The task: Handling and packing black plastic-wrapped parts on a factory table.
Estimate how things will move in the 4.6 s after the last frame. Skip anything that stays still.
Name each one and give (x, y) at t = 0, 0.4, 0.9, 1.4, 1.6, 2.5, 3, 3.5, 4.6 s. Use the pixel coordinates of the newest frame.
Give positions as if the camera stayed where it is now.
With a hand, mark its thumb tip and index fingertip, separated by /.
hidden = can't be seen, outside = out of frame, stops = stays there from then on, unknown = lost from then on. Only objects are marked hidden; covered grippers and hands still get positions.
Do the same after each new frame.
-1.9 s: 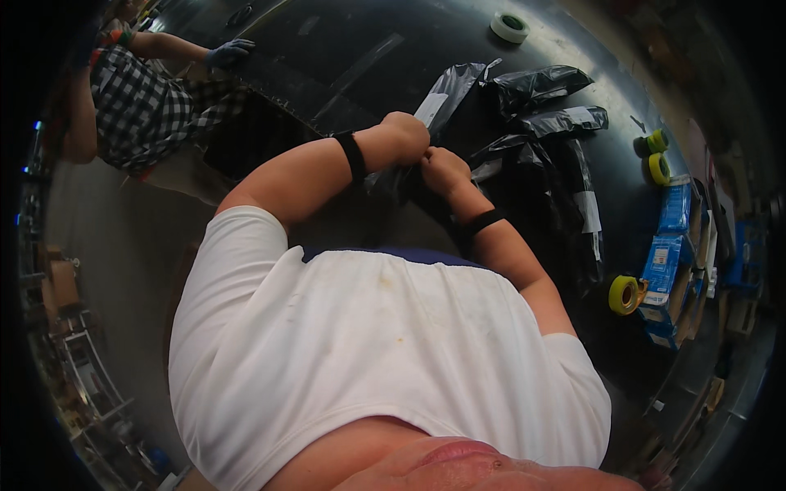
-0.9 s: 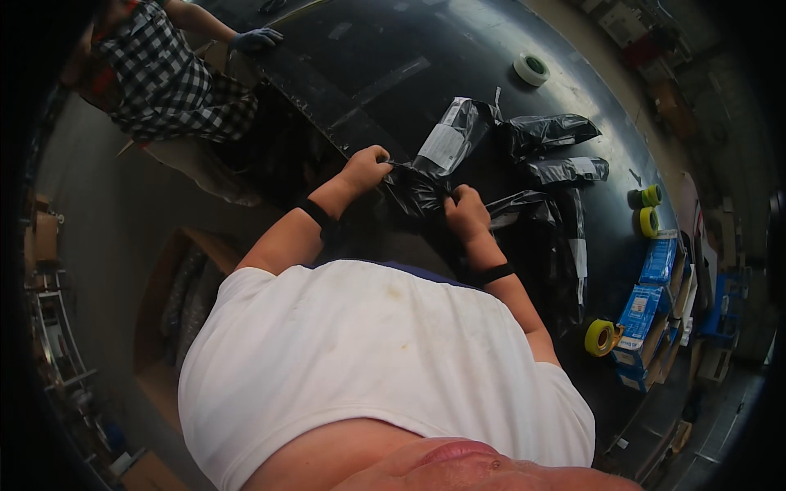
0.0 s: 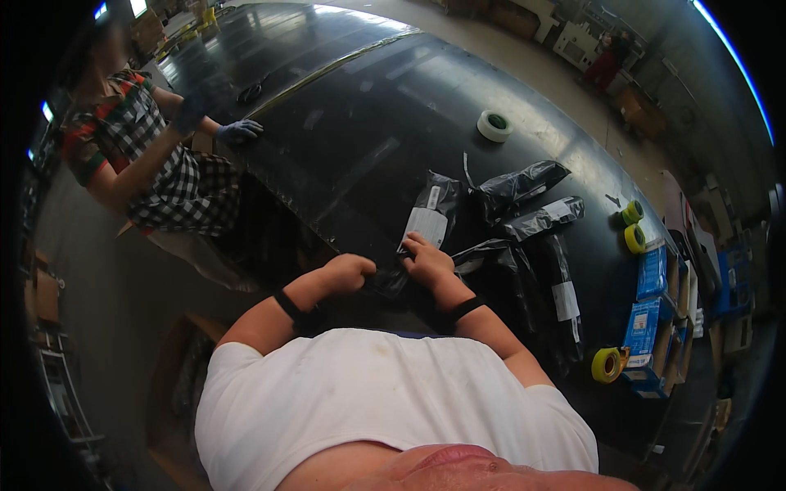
black plastic mailer bag with white label: (424, 233) (417, 236) (434, 224) (411, 230) (409, 231) (473, 209) (559, 186) (569, 233) (525, 260)
crumpled empty black plastic bag: (506, 276) (509, 272) (516, 280) (504, 281) (472, 257) (520, 254) (580, 234) (566, 276) (539, 302)
left hand: (358, 281)/(371, 278) (291, 290)/(294, 277) (393, 286)/(385, 246) (359, 291)/(362, 252) (351, 287)/(358, 251) (385, 272)/(369, 216) (441, 278)/(424, 219) (456, 274)/(468, 268) (418, 237)/(430, 212)
right hand: (406, 261)/(406, 243) (411, 233)/(421, 216) (433, 229)/(448, 219) (450, 223)/(464, 217) (460, 184)/(455, 201) (588, 131)/(578, 131) (692, 89)/(671, 78) (699, 201)/(689, 171) (622, 264)/(613, 261)

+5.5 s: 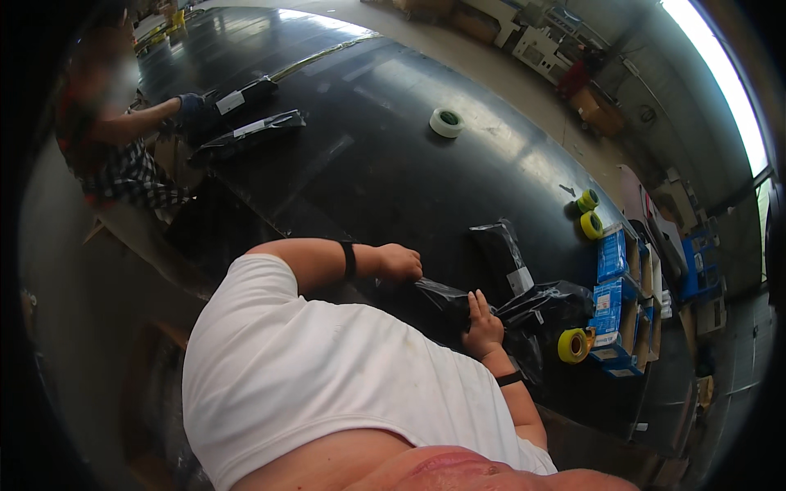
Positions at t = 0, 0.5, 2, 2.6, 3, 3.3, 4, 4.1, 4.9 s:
black plastic mailer bag with white label: (457, 307) (437, 310) (417, 243) (474, 242) (492, 271) (552, 359) (555, 380) (556, 358) (546, 341)
black plastic mailer bag with white label: (510, 270) (510, 270) (510, 270) (510, 270) (510, 270) (510, 270) (534, 282) (531, 278) (537, 280)
bubble-wrapped gray roll: hidden (393, 299) (295, 271) (170, 389) hidden hidden hidden hidden hidden
left hand: (403, 282)/(413, 282) (400, 282)/(401, 280) (281, 298)/(275, 283) (213, 399)/(192, 404) (299, 238)/(300, 222) (443, 246)/(454, 231) (453, 285)/(458, 270) (447, 287)/(451, 270) (439, 283)/(437, 282)
right hand: (467, 328)/(469, 298) (469, 318)/(469, 300) (455, 277)/(463, 257) (463, 261)/(467, 244) (451, 288)/(454, 289) (506, 350)/(510, 351) (504, 350)/(503, 330) (489, 328)/(487, 307) (471, 299)/(472, 302)

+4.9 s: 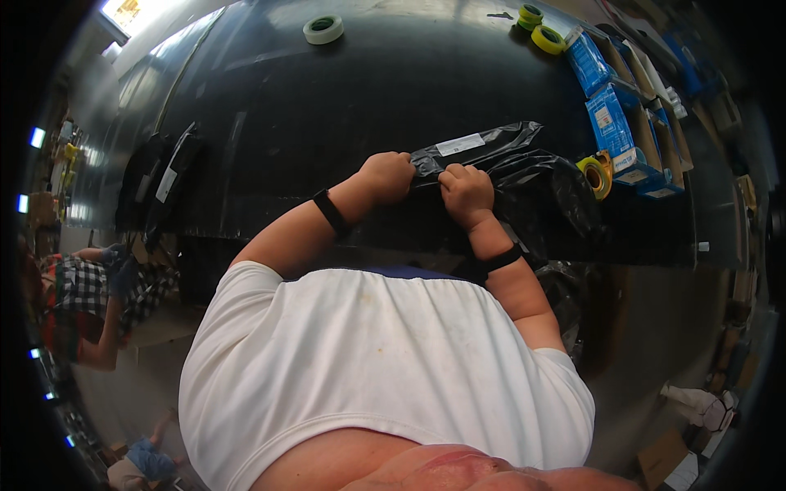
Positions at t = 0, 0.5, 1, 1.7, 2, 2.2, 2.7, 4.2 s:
black plastic mailer bag with white label: (550, 190) (537, 179) (533, 180) (524, 188) (534, 186) (527, 181) (513, 179) (527, 185)
black plastic mailer bag with white label: (461, 152) (463, 151) (453, 157) (439, 170) (446, 158) (435, 157) (413, 170) (378, 160)
left hand: (404, 182)/(402, 181) (410, 160)/(407, 163) (416, 142)/(406, 126) (384, 141)/(386, 135) (394, 169)/(394, 161) (389, 163)/(388, 161) (379, 173)/(377, 173) (283, 195)/(280, 191)
right hand: (444, 181)/(446, 184) (427, 187)/(427, 189) (427, 196)/(429, 198) (423, 221)/(422, 210) (407, 179)/(416, 160) (405, 183)/(414, 164) (388, 187)/(391, 154) (480, 120)/(500, 138)

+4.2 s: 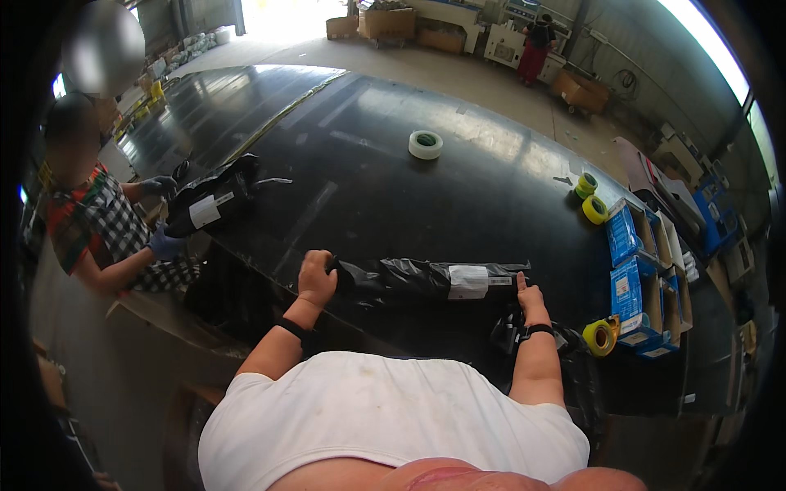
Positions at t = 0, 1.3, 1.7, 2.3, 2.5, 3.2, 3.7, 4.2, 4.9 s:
black plastic mailer bag with white label: (540, 338) (528, 213) (622, 187) (487, 244) (494, 247) (496, 324) (578, 425) (517, 478) hidden
black plastic mailer bag with white label: (432, 280) (458, 145) (579, 168) (480, 245) (487, 248) (472, 266) (593, 410) (517, 478) hidden
bubble-wrapped gray roll: hidden (356, 266) (368, 289) (211, 428) (213, 468) hidden hidden hidden hidden
left hand: (333, 272)/(331, 267) (352, 264)/(369, 260) (324, 313)/(316, 283) (241, 441)/(226, 446) (239, 428)/(224, 436) (406, 322)/(434, 321) (529, 429)/(572, 421) (485, 391)/(504, 373) (338, 323)/(330, 298)
right hand: (519, 272)/(529, 292) outside (707, 60)/(692, 62) (434, 284)/(428, 274) (439, 282)/(433, 272) (415, 340)/(424, 312) (541, 457)/(570, 448) (497, 481)/(522, 478) (522, 374)/(535, 362)

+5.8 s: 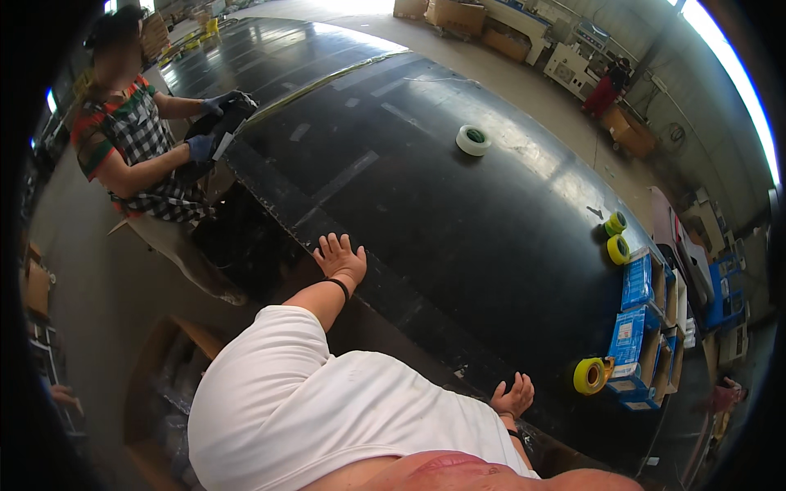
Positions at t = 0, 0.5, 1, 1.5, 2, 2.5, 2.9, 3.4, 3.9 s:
left hand: (360, 250)/(344, 236) (358, 250)/(342, 236) (359, 251)/(343, 236) (362, 249)/(347, 235) (300, 287)/(305, 263) (232, 293)/(232, 274) (234, 268)/(236, 256) (205, 152)/(207, 138) (248, 220)/(254, 204)
right hand: (503, 386)/(520, 375) (501, 385)/(517, 374) (501, 386)/(518, 374) (503, 381)/(520, 370) outside/(203, 480) outside outside (223, 440)/(217, 432) (142, 452)/(134, 448)

